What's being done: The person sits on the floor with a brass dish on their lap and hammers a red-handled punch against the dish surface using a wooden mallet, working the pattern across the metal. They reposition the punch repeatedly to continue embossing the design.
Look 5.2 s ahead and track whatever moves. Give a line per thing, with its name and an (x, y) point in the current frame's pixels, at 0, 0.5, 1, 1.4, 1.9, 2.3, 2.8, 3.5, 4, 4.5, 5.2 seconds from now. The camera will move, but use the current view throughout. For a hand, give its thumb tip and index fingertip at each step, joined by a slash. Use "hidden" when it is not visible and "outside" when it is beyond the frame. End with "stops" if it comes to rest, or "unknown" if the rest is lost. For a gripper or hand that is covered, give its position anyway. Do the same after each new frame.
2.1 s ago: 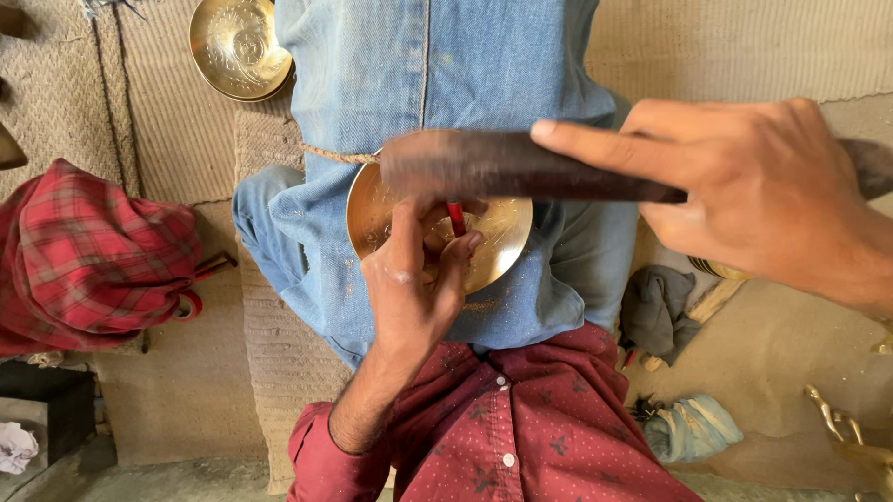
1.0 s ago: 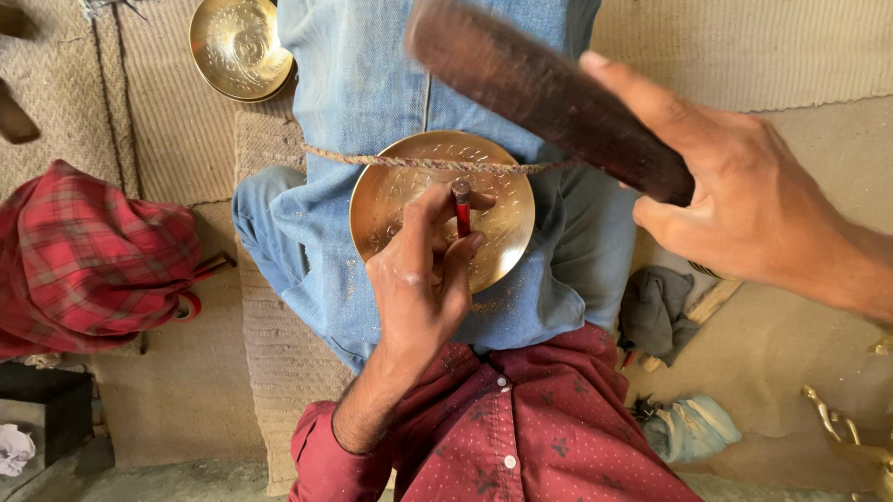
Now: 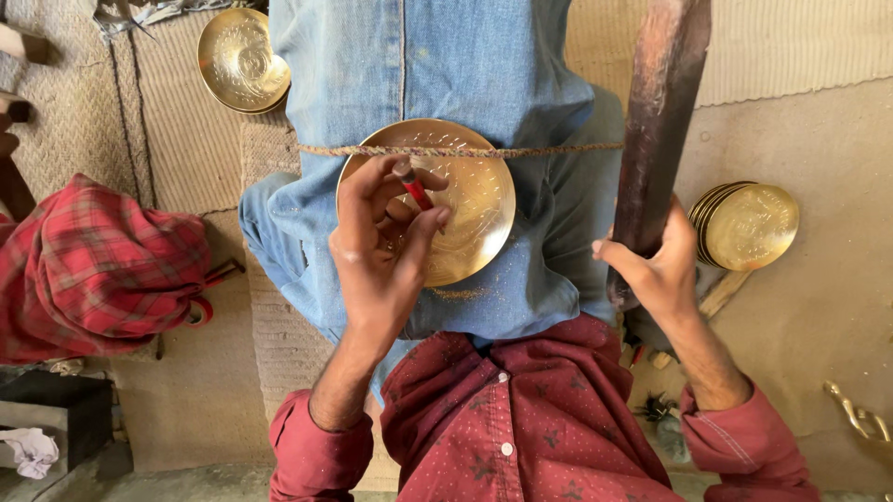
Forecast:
dark wooden mallet: (656, 139) (651, 123) (619, 96) (587, 155) (571, 131) (582, 153) (599, 164) (575, 174) (590, 131) (600, 167) (778, 133)
red-handled metal punch: (417, 192) (418, 203) (427, 205) (430, 206) (433, 205) (434, 206) (434, 212) (447, 206) (452, 203) (449, 203) (477, 204)
left hand: (438, 210)/(397, 160) (441, 217)/(399, 180) (445, 219)/(409, 183) (445, 216)/(410, 186) (447, 218)/(419, 179) (447, 218)/(421, 183) (448, 217)/(420, 185) (450, 216)/(440, 192) (449, 223)/(443, 186) (453, 213)/(448, 183) (468, 224)/(475, 181)
right hand: (601, 242)/(628, 207) (610, 207)/(668, 113) (585, 167)/(576, 37) (612, 164)/(496, 107) (608, 175)/(516, 66) (622, 184)/(523, 70) (640, 168)/(532, 96) (603, 200)/(575, 91) (623, 208)/(574, 98) (638, 180)/(566, 119) (649, 196)/(740, 118)

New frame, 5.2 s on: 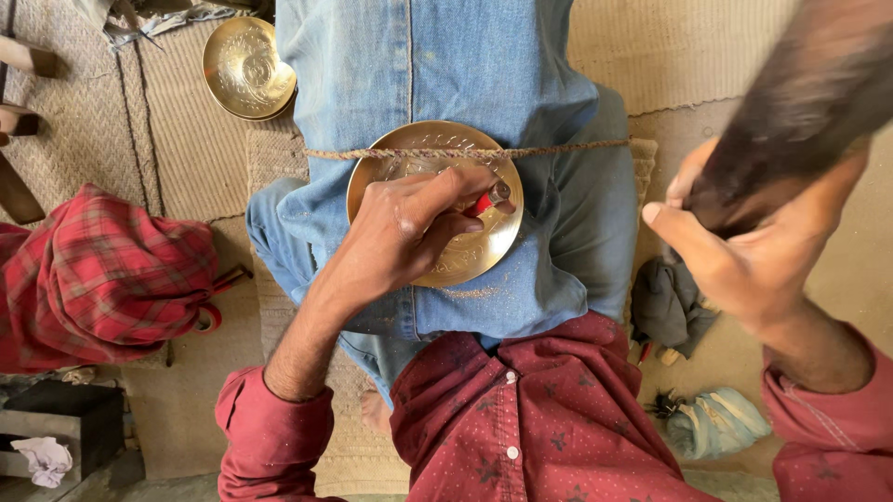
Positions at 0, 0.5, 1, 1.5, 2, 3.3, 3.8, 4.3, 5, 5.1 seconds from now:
dark wooden mallet: (781, 125) (605, 180) (638, 171) (635, 201) (626, 197) (623, 118) (612, 157) (636, 120) (610, 168) (613, 135)
red-handled metal punch: (483, 204) (483, 203) (485, 206) (485, 207) (441, 194) (478, 204) (481, 203) (485, 204) (485, 204) (478, 201)
left hand: (474, 224)/(481, 181) (471, 227)/(487, 179) (473, 225)/(489, 183) (476, 222)/(484, 187) (454, 211)/(435, 173) (487, 228)/(477, 174) (490, 228)/(475, 176) (490, 230)/(477, 174) (489, 233)/(477, 180) (487, 225)/(474, 173)
right hand: (654, 192)/(743, 112) (636, 225)/(658, 136) (662, 229)/(665, 139) (668, 227)/(662, 151) (624, 249)/(657, 173) (630, 192)/(637, 60) (650, 192)/(588, 100) (637, 206)/(638, 53) (655, 209)/(601, 123) (623, 203)/(629, 80)

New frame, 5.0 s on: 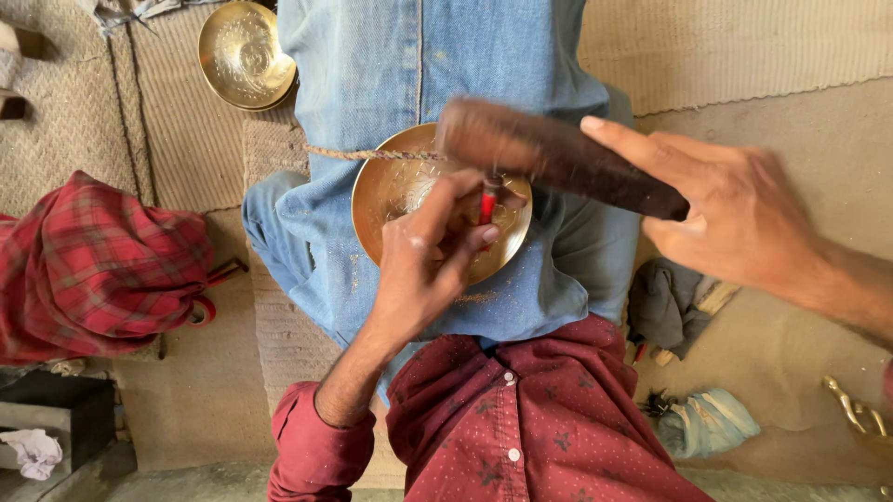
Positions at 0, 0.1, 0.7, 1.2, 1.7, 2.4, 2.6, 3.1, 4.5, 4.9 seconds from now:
dark wooden mallet: (614, 170) (619, 138) (621, 159) (624, 161) (652, 110) (642, 169) (627, 177) (699, 183) (714, 78) (644, 141)
red-handled metal punch: (487, 204) (480, 201) (486, 202) (487, 203) (490, 203) (495, 204) (494, 206) (415, 189) (453, 183) (457, 187)
left hand: (490, 233)/(480, 179) (488, 225)/(477, 172) (495, 225)/(484, 171) (496, 224)/(484, 171) (497, 226)/(484, 171) (500, 229)/(490, 179) (494, 231)/(482, 187) (441, 207)/(404, 164) (470, 195)/(444, 159) (474, 195)/(446, 170)
right hand: (657, 212)/(607, 125) (627, 207)/(638, 82) (650, 200)/(624, 104) (653, 187)/(591, 100) (649, 206)/(654, 50) (680, 204)/(610, 108) (670, 216)/(607, 127) (598, 213)/(621, 181) (644, 159)/(610, 49) (667, 158)/(580, 85)

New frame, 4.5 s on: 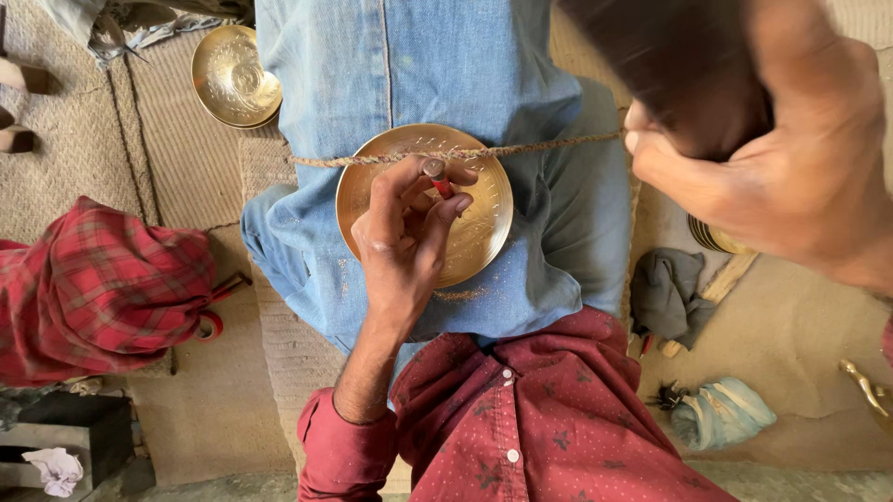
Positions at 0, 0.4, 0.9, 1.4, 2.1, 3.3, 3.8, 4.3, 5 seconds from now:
dark wooden mallet: (684, 63) (624, 131) (602, 117) (608, 123) (667, 57) (662, 104) (644, 106) (636, 150) (660, 93)
red-handled metal punch: (441, 184) (446, 188) (449, 185) (452, 185) (452, 182) (476, 196) (478, 195) (483, 195) (489, 197)
left hand: (459, 196)/(430, 162) (463, 195)/(433, 172) (465, 198)/(439, 162) (469, 198)/(445, 158) (465, 195)/(441, 157) (487, 219)/(467, 172) (490, 219)/(472, 170) (491, 218)/(477, 166) (495, 220)/(481, 168)
right hand: (625, 149)/(577, 42) (650, 146)/(553, 80) (642, 165)/(559, 46) (660, 147)/(571, 40) (661, 148)/(553, 62) (669, 178)/(675, 38) (662, 181)/(637, 32) (682, 178)/(604, 89) (658, 187)/(665, 22)

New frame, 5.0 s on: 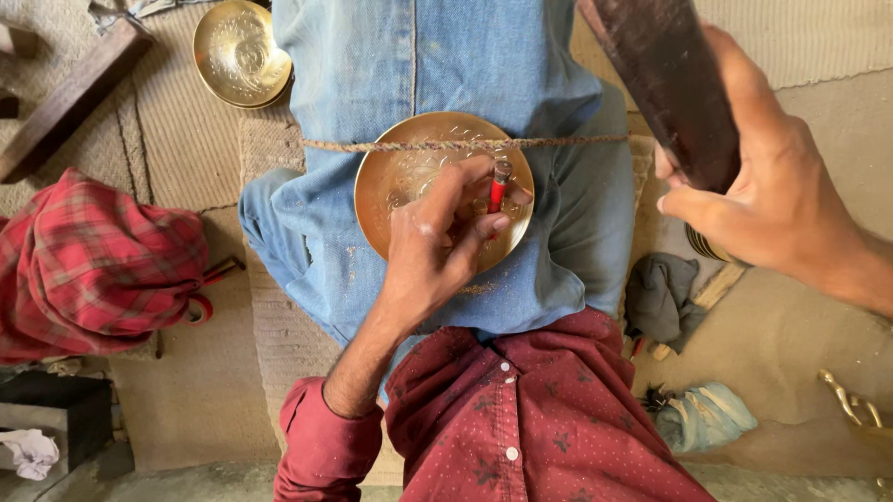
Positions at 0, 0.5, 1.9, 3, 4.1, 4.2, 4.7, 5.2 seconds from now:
dark wooden mallet: (677, 98) (648, 135) (652, 161) (665, 117) (631, 156) (651, 152) (645, 132) (574, 150)
red-handled metal punch: (497, 192) (498, 188) (499, 192) (498, 190) (434, 181) (400, 193) (413, 205) (415, 209)
left hand: (501, 216)/(491, 163) (506, 213)/(491, 164) (506, 214)/(497, 168) (506, 213)/(489, 162) (460, 193)/(422, 148) (433, 200)/(387, 171) (436, 209)/(389, 187) (427, 216)/(386, 194)
right hand: (667, 191)/(689, 26) (690, 171)/(649, 77) (702, 199)/(633, 113) (689, 182)/(684, 52) (652, 199)/(654, 102) (625, 208)/(680, 125) (604, 207)/(655, 146) (597, 172)/(566, 92)

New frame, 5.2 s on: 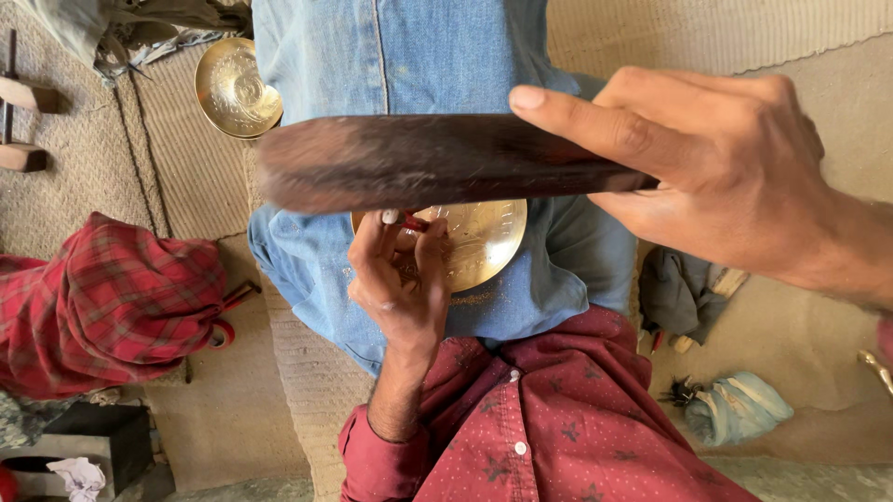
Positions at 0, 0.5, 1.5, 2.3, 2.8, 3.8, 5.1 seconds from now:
dark wooden mallet: (558, 153) (567, 148) (605, 150) (586, 148) (589, 150) (599, 144) (541, 118)
red-handled metal punch: (413, 223) (412, 224) (420, 231) (413, 221) (426, 220) (429, 216) (309, 210)
left hand: (426, 228)/(382, 211) (432, 225)/(382, 210) (435, 226)/(396, 213) (433, 225)/(383, 207) (439, 222)/(391, 200) (439, 225)/(402, 197) (332, 207)/(280, 194)
right hand: (587, 171)/(540, 100) (623, 152)/(471, 128) (638, 137)/(483, 129) (635, 152)/(489, 111) (636, 154)/(518, 107) (654, 162)/(532, 107) (534, 180)/(574, 53)

